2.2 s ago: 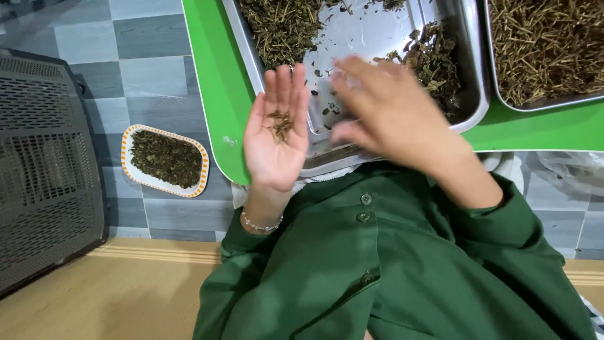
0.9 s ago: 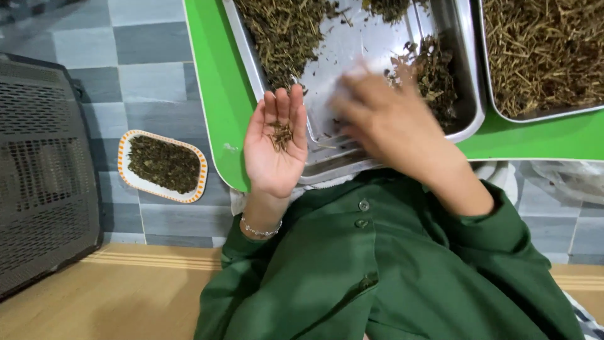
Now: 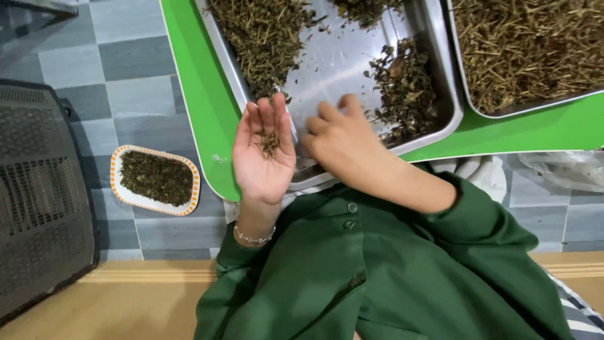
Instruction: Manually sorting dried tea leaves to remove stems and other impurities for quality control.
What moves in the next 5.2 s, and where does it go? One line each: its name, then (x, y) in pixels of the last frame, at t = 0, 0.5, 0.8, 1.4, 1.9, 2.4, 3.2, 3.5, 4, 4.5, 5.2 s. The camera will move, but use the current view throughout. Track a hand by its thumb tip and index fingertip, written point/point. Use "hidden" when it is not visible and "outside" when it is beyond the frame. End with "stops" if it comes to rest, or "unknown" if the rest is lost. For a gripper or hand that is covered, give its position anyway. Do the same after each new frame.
small bunch of tea stems: (268, 144) (278, 134) (326, 121) hidden hidden hidden hidden hidden hidden hidden hidden
small clump of dried tea leaves: hidden hidden hidden hidden hidden hidden outside (276, 54) (295, 112) stops
left hand: (248, 117)/(253, 104) (264, 106)/(277, 87) (320, 84)/(346, 73) outside outside (54, 159)/(54, 105) (97, 157)/(101, 128) (110, 155)/(133, 139) (274, 105)/(270, 83) (300, 103)/(302, 89) (299, 95)/(293, 92)
right hand: (308, 146)/(313, 142) (318, 139)/(323, 144) (359, 160)/(354, 135) (580, 183)/(597, 157) (373, 149)/(362, 128) (251, 59)/outside outside (282, 73)/(276, 56) (319, 99)/(315, 95) (341, 103)/(336, 94) (320, 96)/(326, 87)

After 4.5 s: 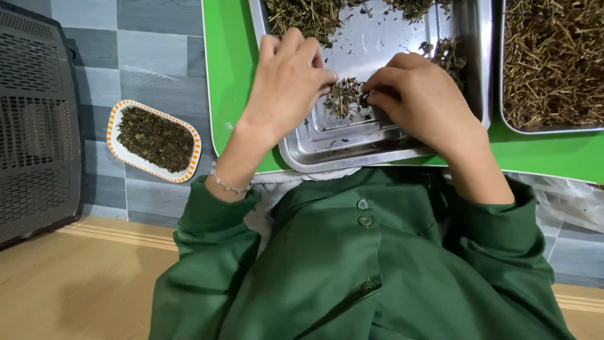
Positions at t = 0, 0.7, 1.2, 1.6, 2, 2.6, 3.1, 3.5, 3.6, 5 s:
small bunch of tea stems: hidden hidden hidden hidden hidden hidden (263, 118) (268, 117) (294, 114) (305, 114)
left hand: (330, 91)/(335, 77) (333, 82)/(328, 78) (332, 83)/(343, 67) (335, 85)/(349, 75) (346, 92)/(352, 68) (309, 76)/(337, 80) (229, 76)/(250, 80) (242, 78)/(266, 61) (275, 72)/(305, 52) (290, 67)/(324, 52)
right hand: (373, 99)/(369, 89) (353, 87)/(360, 79) (370, 84)/(368, 87) (378, 84)/(377, 85) (361, 84)/(360, 83) (367, 67)/(371, 68) (350, 76)/(344, 76) (341, 85)/(336, 85) (313, 101)/(307, 102) (374, 87)/(372, 91)

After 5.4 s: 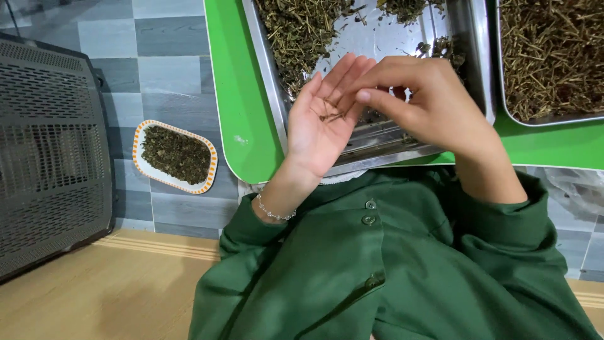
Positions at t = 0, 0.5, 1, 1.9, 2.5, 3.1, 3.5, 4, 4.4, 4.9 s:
small bunch of tea stems: (331, 116) (247, 120) (261, 125) (292, 117) (288, 112) (303, 108) (307, 112) (319, 117) (319, 116) (328, 118)
left hand: (319, 74)/(353, 59) (215, 83)/(229, 73) (237, 94)/(244, 93) (279, 86)/(291, 75) (266, 80)/(274, 71) (273, 76)/(300, 60) (276, 76)/(307, 63) (310, 80)/(340, 70) (309, 81)/(336, 71) (320, 84)/(352, 74)
right hand: (359, 95)/(350, 96) (362, 71)/(358, 60) (338, 66)/(333, 61) (361, 233)/(362, 224) (436, 241)/(412, 214) (370, 111)/(351, 109) (362, 102)/(361, 100) (365, 85)/(375, 85) (369, 108)/(383, 107) (339, 109)/(333, 107)

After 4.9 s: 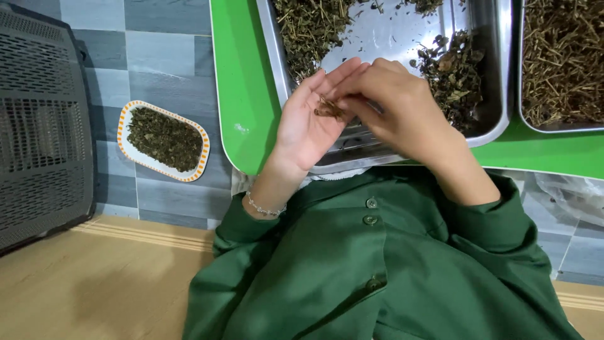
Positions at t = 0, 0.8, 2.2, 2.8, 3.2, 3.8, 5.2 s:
small bunch of tea stems: (329, 109) (322, 108) (313, 109) (303, 107) (304, 105) (304, 107) (317, 109)
left hand: (324, 72)/(357, 64) (311, 71)/(335, 68) (305, 71)/(332, 68) (289, 71)/(307, 62) (290, 70)/(308, 62) (290, 73)/(310, 66) (308, 75)/(325, 66)
right hand: (344, 100)/(337, 97) (375, 126)/(377, 123) (318, 92)/(324, 99) (356, 111)/(354, 109) (369, 108)/(363, 106) (365, 101)/(366, 99) (379, 99)/(374, 99)

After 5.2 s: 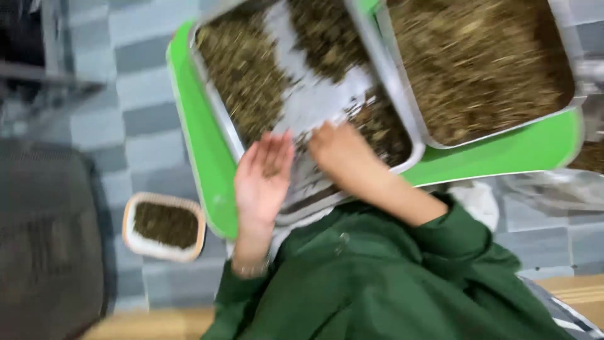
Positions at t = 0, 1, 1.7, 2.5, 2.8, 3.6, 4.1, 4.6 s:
left hand: (256, 145)/(269, 135) (250, 146)/(262, 136) (254, 145)/(265, 139) (254, 143)/(267, 140) (255, 143)/(269, 139) (272, 143)/(295, 134) (271, 143)/(292, 134) (269, 144)/(287, 137)
right hand: (319, 148)/(316, 149) (316, 133)/(320, 132) (317, 132)/(320, 134) (330, 132)/(326, 130) (328, 123)/(327, 121) (341, 124)/(347, 125) (346, 123)/(340, 113) (351, 129)/(334, 126)

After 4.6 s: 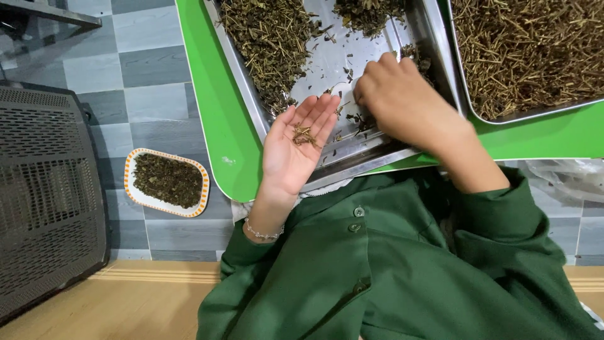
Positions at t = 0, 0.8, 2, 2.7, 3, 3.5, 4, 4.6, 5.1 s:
left hand: (294, 107)/(315, 101) (294, 111)/(314, 102) (287, 109)/(303, 105) (285, 107)/(302, 103) (291, 108)/(304, 102) (280, 110)/(293, 101) (282, 109)/(295, 103) stops
right hand: (388, 99)/(368, 94) (342, 88)/(343, 85) (355, 93)/(351, 84) (348, 94)/(355, 96) (299, 133)/(292, 117) (337, 102)/(336, 97) (346, 94)/(350, 90) (351, 93)/(349, 83) (339, 94)/(338, 90)

